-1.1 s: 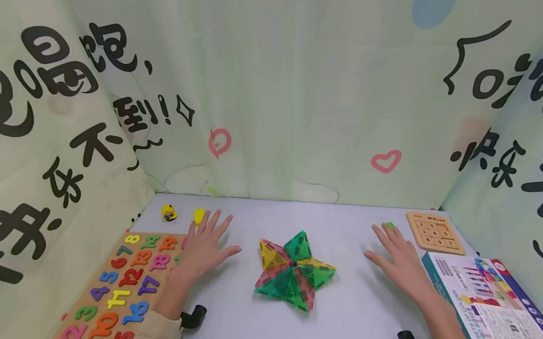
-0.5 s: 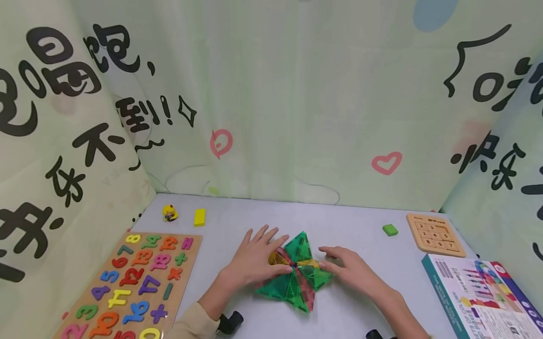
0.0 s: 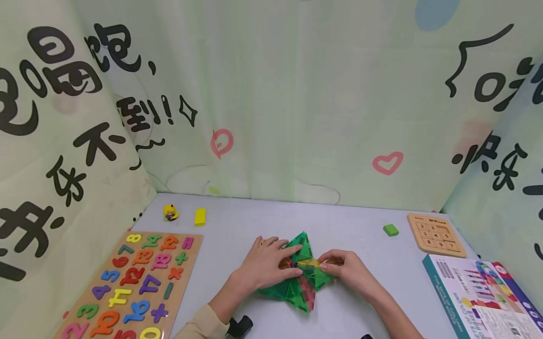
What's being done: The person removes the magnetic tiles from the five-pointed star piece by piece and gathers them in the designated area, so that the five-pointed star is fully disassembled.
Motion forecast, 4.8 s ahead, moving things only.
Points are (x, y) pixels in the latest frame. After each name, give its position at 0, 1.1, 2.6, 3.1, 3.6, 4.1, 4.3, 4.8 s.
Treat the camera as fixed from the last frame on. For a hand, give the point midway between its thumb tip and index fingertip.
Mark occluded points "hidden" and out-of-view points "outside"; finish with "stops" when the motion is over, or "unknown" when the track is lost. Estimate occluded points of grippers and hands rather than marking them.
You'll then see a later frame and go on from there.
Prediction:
yellow triangular tile: (311, 263) (323, 252) (328, 224) stops
green triangular tile: (316, 275) (316, 275) (318, 278) (317, 277) (319, 273) (331, 247) (332, 242) (331, 240)
right hand: (324, 260) (338, 251) (334, 262) (331, 270) (334, 266) (346, 242) (346, 235) (348, 234)

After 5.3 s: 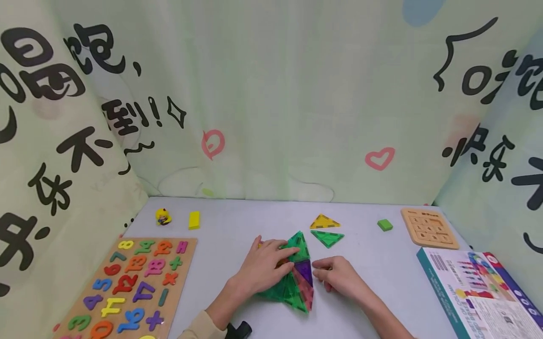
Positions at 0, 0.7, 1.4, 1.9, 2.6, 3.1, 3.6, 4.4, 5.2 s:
purple triangular tile: (304, 270) (303, 267) (304, 267) (309, 268) (331, 260) stops
green triangular tile: (303, 248) (303, 248) (303, 248) (303, 248) (303, 248) (303, 248) (293, 248) (292, 245) (296, 217)
left hand: (303, 253) (302, 251) (301, 251) (301, 252) (301, 252) (300, 252) (296, 250) stops
right hand: (318, 266) (320, 259) (322, 256) (325, 257) (345, 252) (331, 245) (304, 247) (304, 238) (304, 208)

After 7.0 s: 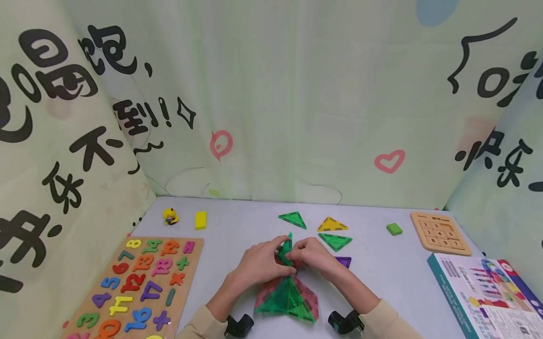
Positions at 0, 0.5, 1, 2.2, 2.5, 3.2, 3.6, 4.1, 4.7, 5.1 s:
green triangular tile: (286, 250) (291, 242) (289, 232) stops
pink triangular tile: hidden hidden hidden hidden hidden hidden (274, 267) (270, 260) (272, 260) (261, 238)
left hand: (299, 250) (299, 252) (297, 260) (297, 263) (297, 263) (293, 261) (275, 261) (272, 259) (274, 258) (264, 238)
right hand: (297, 257) (304, 245) (304, 228) (301, 260) (302, 254) (306, 245) (305, 247) (290, 264) (284, 274) (283, 277)

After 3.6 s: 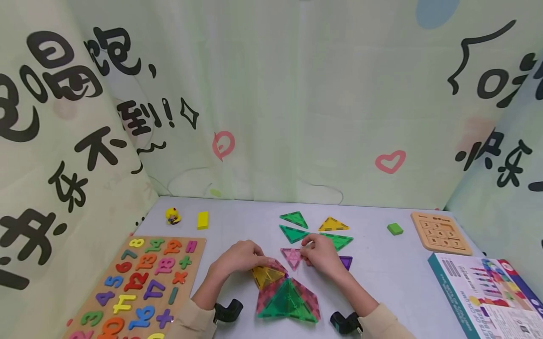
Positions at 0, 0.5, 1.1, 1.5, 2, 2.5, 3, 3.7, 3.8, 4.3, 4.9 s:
pink triangular tile: (276, 266) (272, 259) (274, 259) (263, 237) (263, 215) (258, 217) stops
yellow triangular tile: (266, 276) (266, 276) (265, 276) (266, 280) (268, 282) (268, 281) (271, 280) (273, 278) (270, 266) (260, 238) (261, 232)
left hand: (277, 260) (273, 258) (276, 257) (265, 238) (264, 217) (266, 225) (276, 276) (273, 268) (272, 260) (261, 236) (258, 232)
right hand: (306, 246) (291, 263) (286, 273) (285, 275) (288, 279) stops

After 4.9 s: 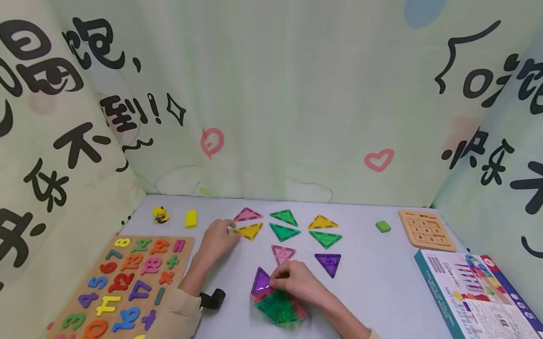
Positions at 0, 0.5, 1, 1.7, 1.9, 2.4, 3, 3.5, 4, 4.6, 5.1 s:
purple triangular tile: (260, 281) (264, 282) (263, 283) (254, 265) (253, 256) stops
pink triangular tile: (261, 296) (261, 296) (261, 296) (261, 296) (261, 296) (261, 296) (263, 301) (264, 301) (250, 284) (209, 270) (209, 275)
green triangular tile: (286, 311) (286, 311) (286, 311) (286, 311) (286, 311) (286, 311) (291, 317) (294, 325) stops
pink triangular tile: (300, 309) (300, 309) (300, 309) (300, 309) (300, 309) (300, 309) (307, 315) (310, 323) stops
left hand: (248, 231) (272, 274) (271, 281) (261, 260) (259, 252) (262, 271) (269, 289) (270, 284) (254, 268) (217, 256) (255, 277)

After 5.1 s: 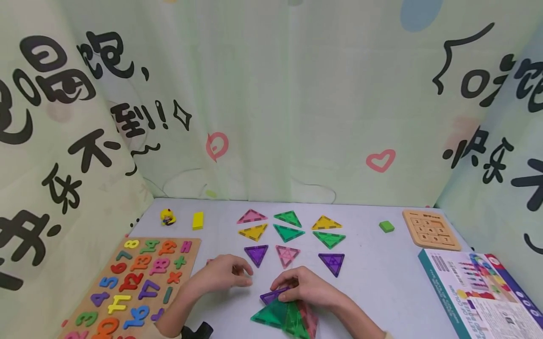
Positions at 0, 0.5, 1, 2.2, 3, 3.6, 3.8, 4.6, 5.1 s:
purple triangular tile: (272, 296) (274, 295) (264, 291) (237, 285) stops
green triangular tile: (271, 315) (271, 315) (263, 311) (273, 317) (277, 311) (249, 269) (231, 250) (220, 243) (220, 243)
left hand: (260, 276) (273, 295) (264, 293) (240, 277) (285, 304) (256, 264) (238, 246) (264, 256) (298, 300)
right hand: (282, 289) (283, 291) (283, 293) (285, 292) (291, 289) (295, 293) (295, 292) (295, 289) (300, 282)

